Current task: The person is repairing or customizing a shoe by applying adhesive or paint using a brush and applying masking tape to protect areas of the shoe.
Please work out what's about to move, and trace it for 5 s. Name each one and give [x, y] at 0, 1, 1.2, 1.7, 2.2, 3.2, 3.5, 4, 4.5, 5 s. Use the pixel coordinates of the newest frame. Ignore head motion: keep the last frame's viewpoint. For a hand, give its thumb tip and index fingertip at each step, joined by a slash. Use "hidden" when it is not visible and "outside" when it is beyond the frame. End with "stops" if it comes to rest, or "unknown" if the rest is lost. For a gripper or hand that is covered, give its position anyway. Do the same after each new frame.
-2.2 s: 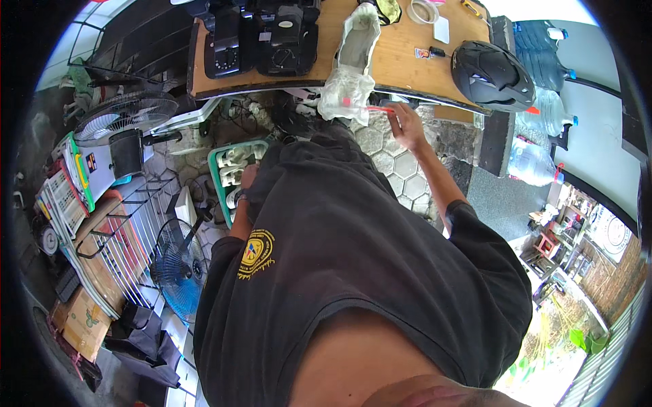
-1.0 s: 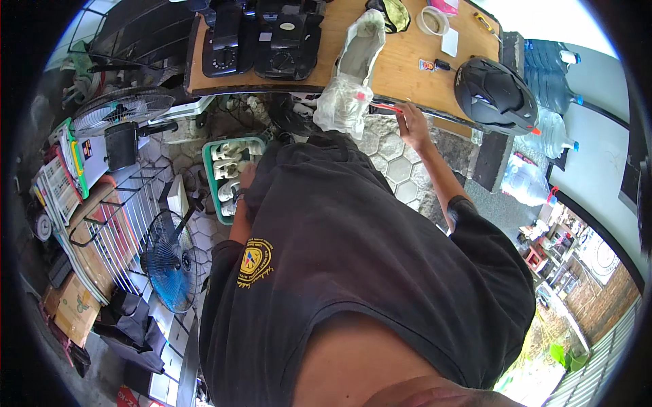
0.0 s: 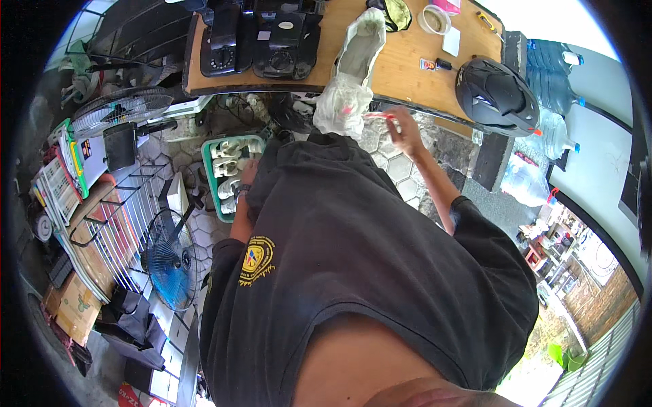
red toothbrush: [371, 114] [416, 84] [416, 84] [416, 84] [416, 84] [416, 84] [416, 84] [416, 84] [426, 74] [441, 30]
white tissue sheet: [341, 110] [339, 101] [354, 76] [365, 39] [370, 36] [360, 35] [366, 39] [365, 43] stops
white sneaker: [354, 69] [354, 69] [357, 58] [355, 57] [355, 59] [356, 60] [357, 58] [359, 58] [363, 53] [361, 51]
left hand: [257, 159]/[256, 160] [316, 87]/[330, 85] [329, 69]/[335, 63] [340, 46]/[332, 37] [354, 32]/[350, 26] [357, 35]/[355, 25] [357, 42]/[355, 34] [356, 53]/[373, 41] [356, 70]/[369, 46] [360, 78]/[366, 61]
right hand: [389, 118]/[387, 113] [358, 113]/[350, 100] [358, 83]/[362, 73] [371, 46]/[378, 41] [362, 44]/[378, 27] [360, 45]/[365, 30] [372, 48]/[375, 42] [377, 60]/[382, 50] [421, 73]/[426, 70] [443, 41]/[444, 36]

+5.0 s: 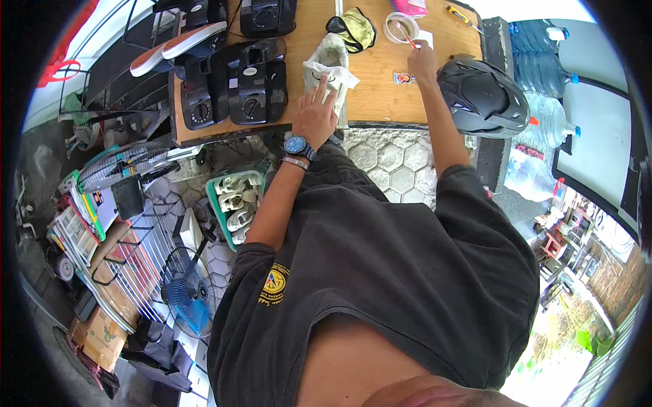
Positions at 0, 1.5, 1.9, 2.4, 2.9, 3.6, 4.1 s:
red toothbrush: [409, 38] [383, 41] [406, 40] [352, 92] [355, 101] [407, 36] [359, 84]
left hand: [331, 110]/[333, 92] [335, 110]/[333, 96] [350, 96]/[354, 84] [331, 89]/[330, 84] [321, 106]/[323, 99] [339, 106]/[327, 101] [325, 101]/[317, 100]
right hand: [413, 49]/[414, 43] [386, 46]/[379, 40] [411, 50]/[415, 45] [363, 107]/[364, 98] [362, 115]/[361, 108] [404, 49]/[410, 44] [367, 99]/[367, 91]

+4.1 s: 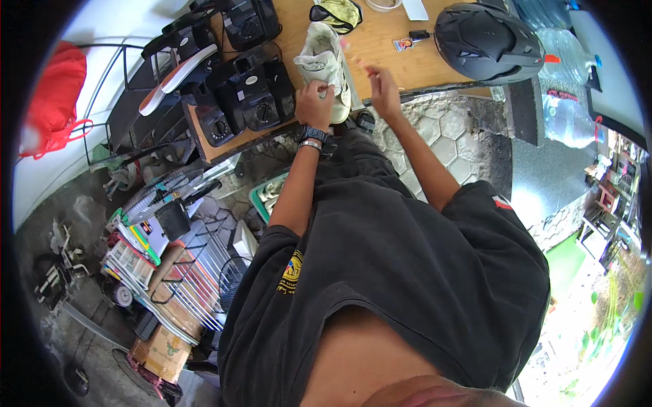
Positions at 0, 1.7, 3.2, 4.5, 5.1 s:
red toothbrush: [359, 61] [396, 32] [320, 69] [325, 62] [311, 56]
left hand: [332, 87]/[324, 88] [325, 93]/[309, 89] [347, 103]/[334, 93] [319, 93]/[313, 86] [342, 109]/[330, 92]
right hand: [373, 74]/[370, 66] [401, 48]/[399, 42] [322, 52]/[318, 56] [334, 73]/[344, 60] [323, 65]/[336, 51]

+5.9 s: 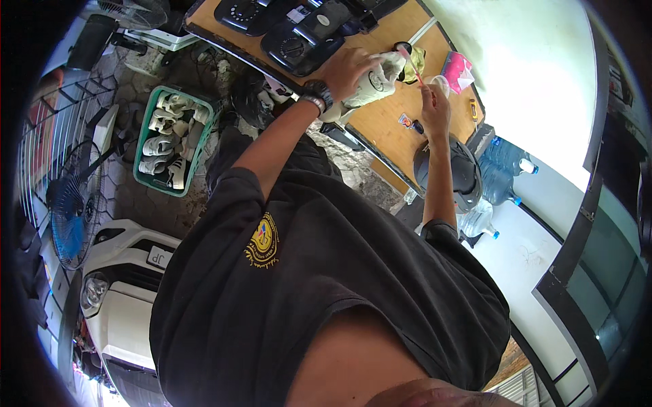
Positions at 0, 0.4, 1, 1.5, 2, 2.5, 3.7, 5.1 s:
red toothbrush: [414, 68] [398, 87] [350, 106] [340, 110] [419, 112] [355, 113] [405, 102] [378, 111]
white tissue sheet: [375, 81] [338, 99] [326, 106] [319, 107] [353, 94] [375, 81] stops
left hand: [361, 74]/[374, 60] [313, 99]/[332, 89] [281, 115]/[298, 99] [288, 114]/[295, 108] [322, 106]/[334, 92] [265, 106]/[273, 100] [159, 122]/[164, 119] unknown
right hand: [422, 86]/[420, 89] [406, 104]/[403, 106] [360, 116]/[361, 119] [358, 116]/[357, 115] [418, 112]/[412, 112] [366, 126]/[369, 122] [410, 109]/[409, 109] [379, 120]/[382, 120]

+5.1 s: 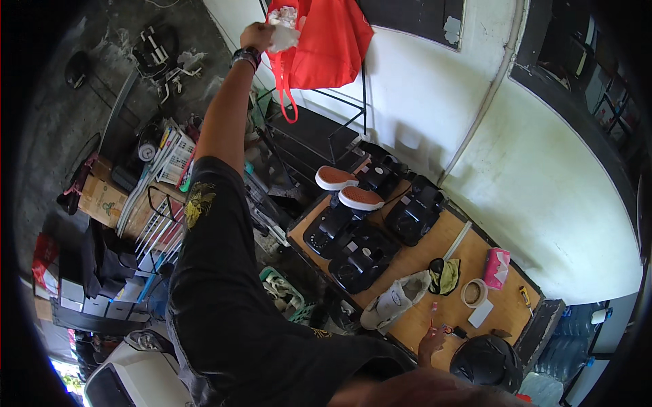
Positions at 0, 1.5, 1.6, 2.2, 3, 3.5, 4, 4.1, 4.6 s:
white tissue sheet: [282, 37] [345, 310] [338, 310] [335, 329] [330, 326] [361, 318] [366, 317] [377, 309] [395, 301]
left hand: [272, 28]/[268, 30] [289, 249]/[292, 232] [294, 280]/[301, 265] [306, 312]/[311, 308] [322, 319]/[331, 318] [357, 296]/[356, 305] [365, 290]/[363, 294] [375, 282]/[373, 286] [392, 279]/[388, 280]
right hand: [431, 329]/[434, 329] [342, 312]/[334, 304] [337, 308]/[332, 304] [331, 323]/[334, 320] [338, 331]/[340, 324] [377, 324]/[372, 328] [387, 327]/[389, 327] [398, 321]/[400, 322] [418, 309]/[419, 313]

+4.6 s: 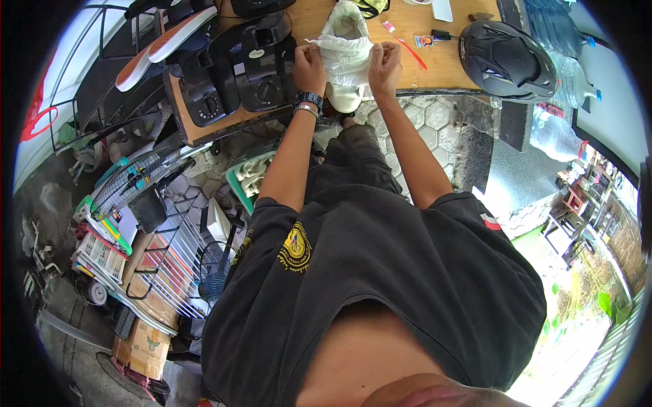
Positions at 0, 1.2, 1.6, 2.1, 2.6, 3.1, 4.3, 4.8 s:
red toothbrush: [406, 46] outside [415, 3] [377, 51] [370, 58] [376, 70] [377, 79] [404, 53]
left hand: [314, 46]/[312, 52] [323, 70]/[310, 56] [315, 65]/[319, 46] [307, 48]/[325, 30] [292, 87]/[305, 68] [294, 82]/[305, 64] [302, 99]/[306, 93] [317, 63]/[310, 41]
right hand: [378, 45]/[382, 48] [433, 8]/[433, 8] [431, 20]/[430, 16] [402, 60]/[399, 53] [395, 63]/[390, 58] [405, 66]/[399, 61] [404, 83]/[399, 76] [409, 68]/[416, 57]

